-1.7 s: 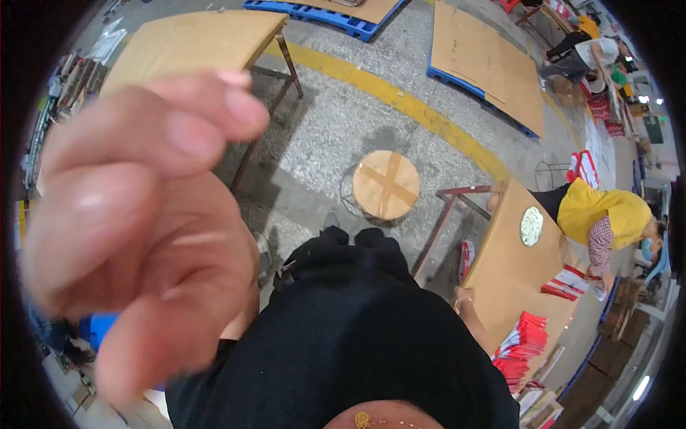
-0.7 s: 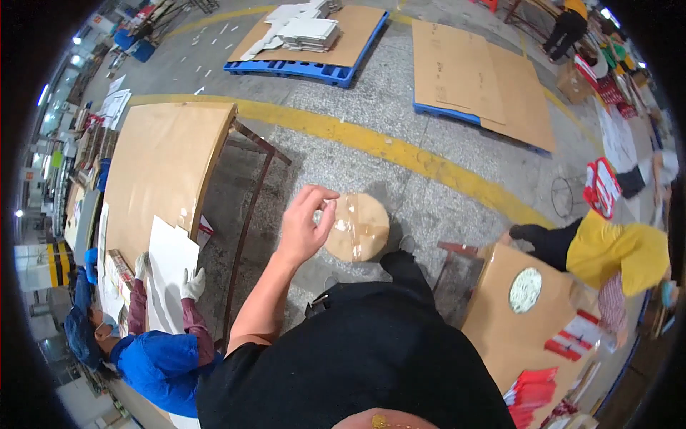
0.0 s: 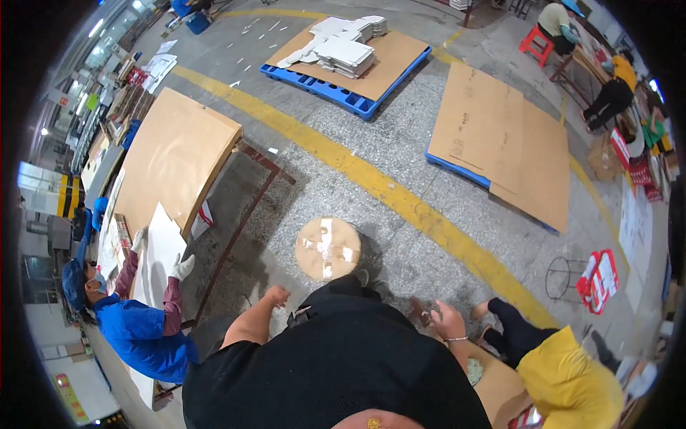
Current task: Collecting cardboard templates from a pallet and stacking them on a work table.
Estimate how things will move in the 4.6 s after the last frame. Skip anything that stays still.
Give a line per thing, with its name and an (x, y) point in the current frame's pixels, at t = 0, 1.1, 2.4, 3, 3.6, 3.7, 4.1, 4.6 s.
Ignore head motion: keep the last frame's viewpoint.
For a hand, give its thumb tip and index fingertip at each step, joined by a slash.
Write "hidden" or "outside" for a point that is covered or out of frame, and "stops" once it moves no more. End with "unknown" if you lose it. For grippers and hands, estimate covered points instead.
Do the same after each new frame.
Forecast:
left hand: (290, 293)/(289, 298) (352, 185)/(349, 192) (276, 92)/(275, 98) (265, 80)/(265, 84) (293, 52)/(292, 57) (295, 51)/(294, 56) (313, 56)/(318, 55) (358, 56)/(369, 50)
right hand: (434, 313)/(439, 302) (486, 178)/(485, 185) (365, 74)/(369, 79) (360, 97)/(365, 100) (326, 90)/(327, 95) (326, 93)/(326, 100) (333, 90)/(330, 95) (346, 68)/(344, 77)

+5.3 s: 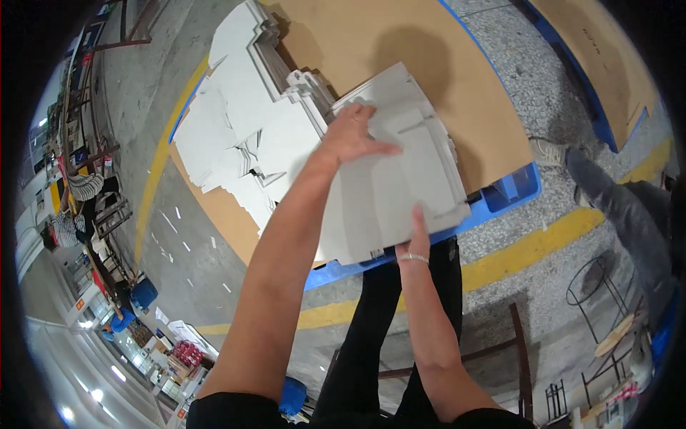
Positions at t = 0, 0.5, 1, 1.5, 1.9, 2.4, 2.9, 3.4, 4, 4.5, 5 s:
stack of white die-cut cardboard templates: (343, 166) (327, 172) (349, 170) (376, 169) (390, 164) (394, 163) (412, 301) outside hidden hidden hidden
left hand: (393, 155)/(372, 108) (249, 108)/(254, 118) (269, 116)/(273, 128) (292, 130)/(296, 147) (284, 117)/(298, 123) (276, 129)/(289, 125) (209, 289)/(241, 262) (233, 329)/(271, 299) outside/(500, 401) unknown
right hand: (418, 209)/(410, 203) (460, 237)/(449, 226) (491, 217)/(481, 214) (523, 183)/(505, 183) (522, 183)/(504, 185) (525, 198)/(507, 195) (536, 348)/(543, 330) outside unknown

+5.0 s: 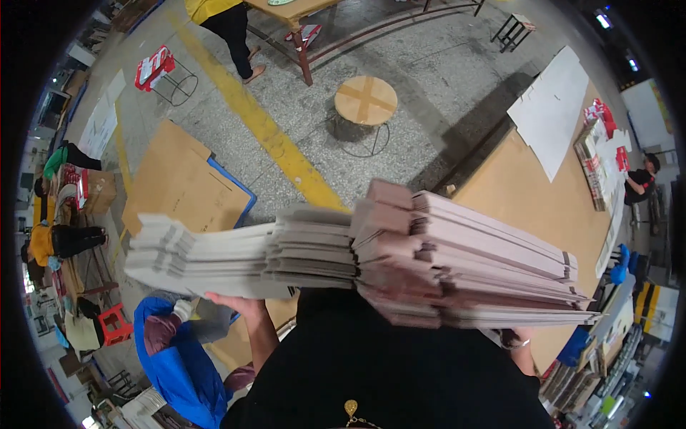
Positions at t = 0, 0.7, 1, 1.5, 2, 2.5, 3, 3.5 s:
stack of white die-cut cardboard templates: (348, 255) (398, 105) (433, 68) (465, 19) outside outside stops
left hand: (207, 295)/(216, 260) (269, 72)/(292, 71) (326, 33)/(348, 35) outside/(413, 6) outside outside outside outside
right hand: (508, 325)/(513, 291) (516, 251)/(521, 241) (547, 202)/(542, 198) (557, 86)/(550, 88) (535, 17)/(537, 25) outside outside outside

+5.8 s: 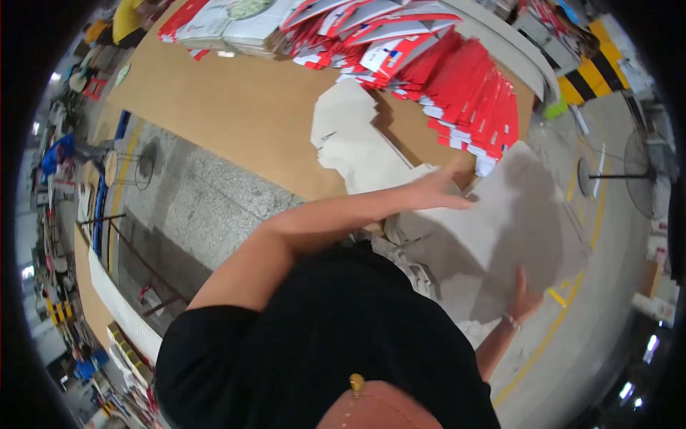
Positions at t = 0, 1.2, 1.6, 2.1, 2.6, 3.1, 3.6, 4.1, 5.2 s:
stack of white die-cut cardboard templates: (456, 236) (165, 176) (145, 127) (168, 96) (160, 92) (169, 100) (172, 106) (173, 115) (197, 80)
left hand: (459, 207)/(462, 169) (134, 140)/(141, 126) (120, 107)/(123, 90) (149, 95)/(156, 75) (146, 90)/(154, 80) (155, 96)/(163, 82) (154, 104)/(163, 86) (154, 98)/(160, 93) (158, 104)/(161, 93)
right hand: (520, 269)/(528, 268) (198, 117)/(217, 80) (197, 93)/(210, 71) (218, 109)/(242, 95) (191, 101)/(228, 92) (205, 109)/(235, 98) (216, 120)/(228, 103) (209, 109)/(213, 107) (200, 97)/(218, 90)

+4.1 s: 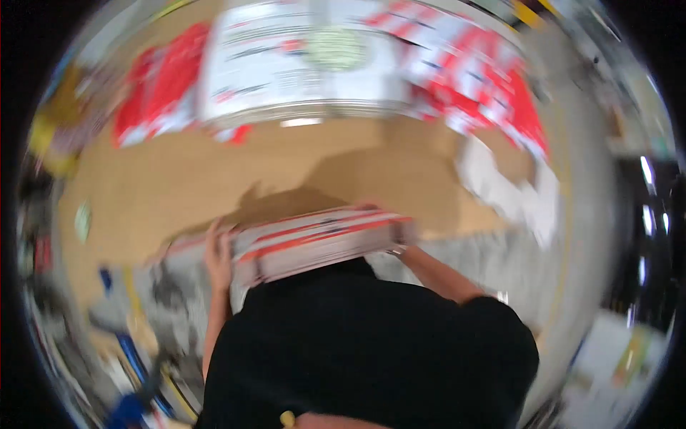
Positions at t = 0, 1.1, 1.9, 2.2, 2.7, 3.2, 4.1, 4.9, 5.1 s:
stack of white die-cut cardboard templates: (295, 245) (281, 179) (212, 262) (177, 274) (141, 236) (143, 226) (124, 224) (155, 226) (131, 226)
left hand: (221, 238)/(214, 225) (203, 239)/(190, 222) (210, 331)/(201, 320) (179, 334)/(174, 322) (123, 281)/(123, 270) (112, 250)/(114, 233) (96, 211)/(97, 207) (85, 204)/(78, 200) (86, 218)/(87, 223)
right hand: (368, 213)/(357, 207) (349, 205)/(361, 184) (228, 181)/(238, 170) (184, 197)/(203, 182) (171, 173)/(185, 163) (182, 183)/(208, 183) (165, 212)/(185, 209) (179, 235)/(200, 247) (179, 232)/(202, 241)

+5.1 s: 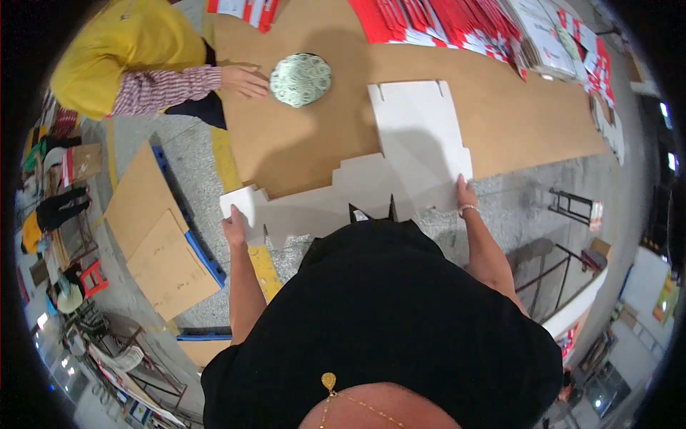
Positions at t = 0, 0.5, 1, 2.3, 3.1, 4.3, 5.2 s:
stack of white die-cut cardboard templates: (370, 184) (371, 170) (369, 174) (380, 172) (402, 169) (415, 167) (416, 167)
left hand: (231, 207)/(225, 217) (230, 204)/(229, 216) (235, 204)/(223, 206) (271, 209)/(248, 200) (331, 203)/(317, 172) (282, 216)/(272, 200) (269, 221)/(264, 204)
right hand: (458, 173)/(465, 182) (456, 160)/(467, 169) (462, 182)/(464, 186) (413, 184)/(420, 155) (425, 179)/(434, 151) (439, 177)/(447, 151) (450, 176)/(458, 149)

